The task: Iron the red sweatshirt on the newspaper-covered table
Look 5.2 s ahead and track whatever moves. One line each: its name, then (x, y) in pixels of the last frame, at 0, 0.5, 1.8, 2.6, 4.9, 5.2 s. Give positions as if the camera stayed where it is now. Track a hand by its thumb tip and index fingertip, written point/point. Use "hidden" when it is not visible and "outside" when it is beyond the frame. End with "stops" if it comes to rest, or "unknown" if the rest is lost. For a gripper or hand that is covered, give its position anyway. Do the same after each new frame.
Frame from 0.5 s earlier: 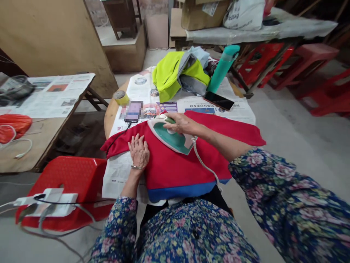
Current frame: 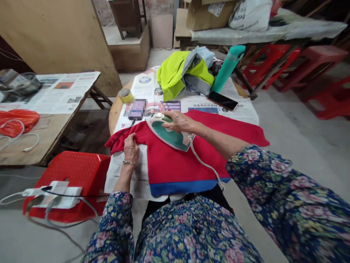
green and white iron: (170, 132) (181, 174) (202, 161) (194, 136) (293, 143) (281, 149)
red sweatshirt with blue hem: (178, 155) (183, 146) (181, 147) (183, 147) (188, 137) (189, 137)
left hand: (135, 141)/(138, 135) (133, 139)/(133, 130) (147, 137)/(144, 127) (168, 106)/(166, 103) (210, 153)/(221, 143) (207, 157)/(226, 154)
right hand: (163, 127)/(158, 122) (181, 176)/(163, 165) (198, 158)/(187, 144) (187, 127)/(184, 119) (302, 134)/(299, 117) (286, 145)/(283, 125)

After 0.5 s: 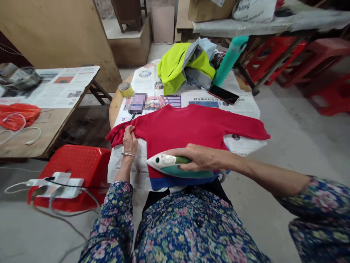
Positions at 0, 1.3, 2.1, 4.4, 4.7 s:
green and white iron: (179, 165) (200, 153) (193, 129) (290, 132) (279, 139)
red sweatshirt with blue hem: (182, 139) (180, 140) (182, 141) (187, 129) (188, 129)
left hand: (132, 133)/(132, 124) (146, 131)/(144, 121) (168, 101)/(165, 97) (209, 147)/(220, 136) (206, 151)/(225, 148)
right hand: (179, 167)/(162, 157) (197, 150)/(186, 137) (186, 120)/(183, 113) (300, 123)/(298, 106) (284, 134)/(282, 115)

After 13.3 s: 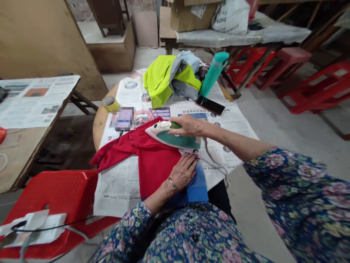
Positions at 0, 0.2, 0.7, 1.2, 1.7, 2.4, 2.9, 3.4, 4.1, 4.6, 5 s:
green and white iron: (173, 135) (165, 138) (161, 136) (172, 142) (180, 145) (181, 145) (178, 151) (175, 154) (170, 159) (173, 195) (169, 179)
left hand: (193, 170)/(197, 161) (194, 171)/(198, 162) (194, 170)/(197, 161) (191, 175)/(193, 168) (129, 130)/(111, 121) (132, 124)/(118, 115) (137, 139)/(141, 133) (131, 141)/(132, 129) (136, 139)/(138, 133) stops
right hand: (168, 133)/(169, 129) (158, 137)/(159, 132) (152, 131)/(154, 128) (165, 136)/(168, 134) (175, 140)/(178, 139) (174, 140)/(175, 138) (174, 149)/(177, 146) unknown

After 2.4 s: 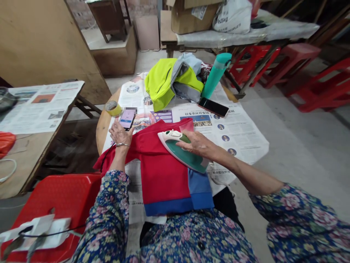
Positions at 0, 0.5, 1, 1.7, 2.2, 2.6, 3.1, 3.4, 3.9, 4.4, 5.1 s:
green and white iron: (184, 149) (181, 155) (177, 159) (172, 165) (176, 201) (172, 185) (196, 197) (227, 163) (210, 170) (212, 179) (208, 179)
red sweatshirt with blue hem: (167, 165) (167, 165) (165, 172) (165, 161) (165, 161) (165, 161) (165, 161) (165, 161) (173, 162) (176, 159) (169, 168)
left hand: (134, 128)/(120, 120) (139, 143)/(144, 137) (133, 145)/(134, 133) (138, 143)/(141, 137) (139, 143)/(141, 137) (138, 143)/(141, 137) (139, 142)/(140, 136) (169, 132)/(167, 123) (187, 118)/(187, 117) (189, 120)/(188, 117) (174, 138)/(175, 129)
right hand: (177, 144)/(178, 142) (177, 153)/(180, 150) unknown

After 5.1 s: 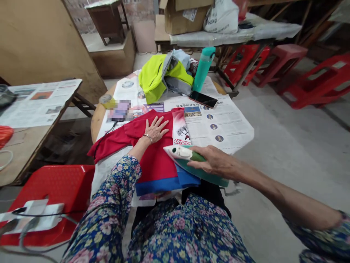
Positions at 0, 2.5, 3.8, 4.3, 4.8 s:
green and white iron: (194, 162) (156, 195) hidden (169, 173) (170, 171)
right hand: (187, 164)/(186, 159) (145, 213)/(148, 200) unknown

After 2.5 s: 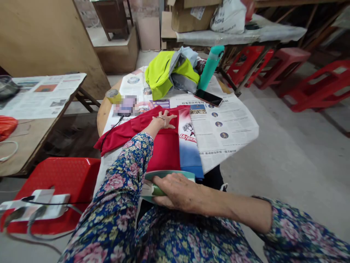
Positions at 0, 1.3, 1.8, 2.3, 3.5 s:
green and white iron: (163, 187) hidden (175, 167) (176, 165) (178, 169)

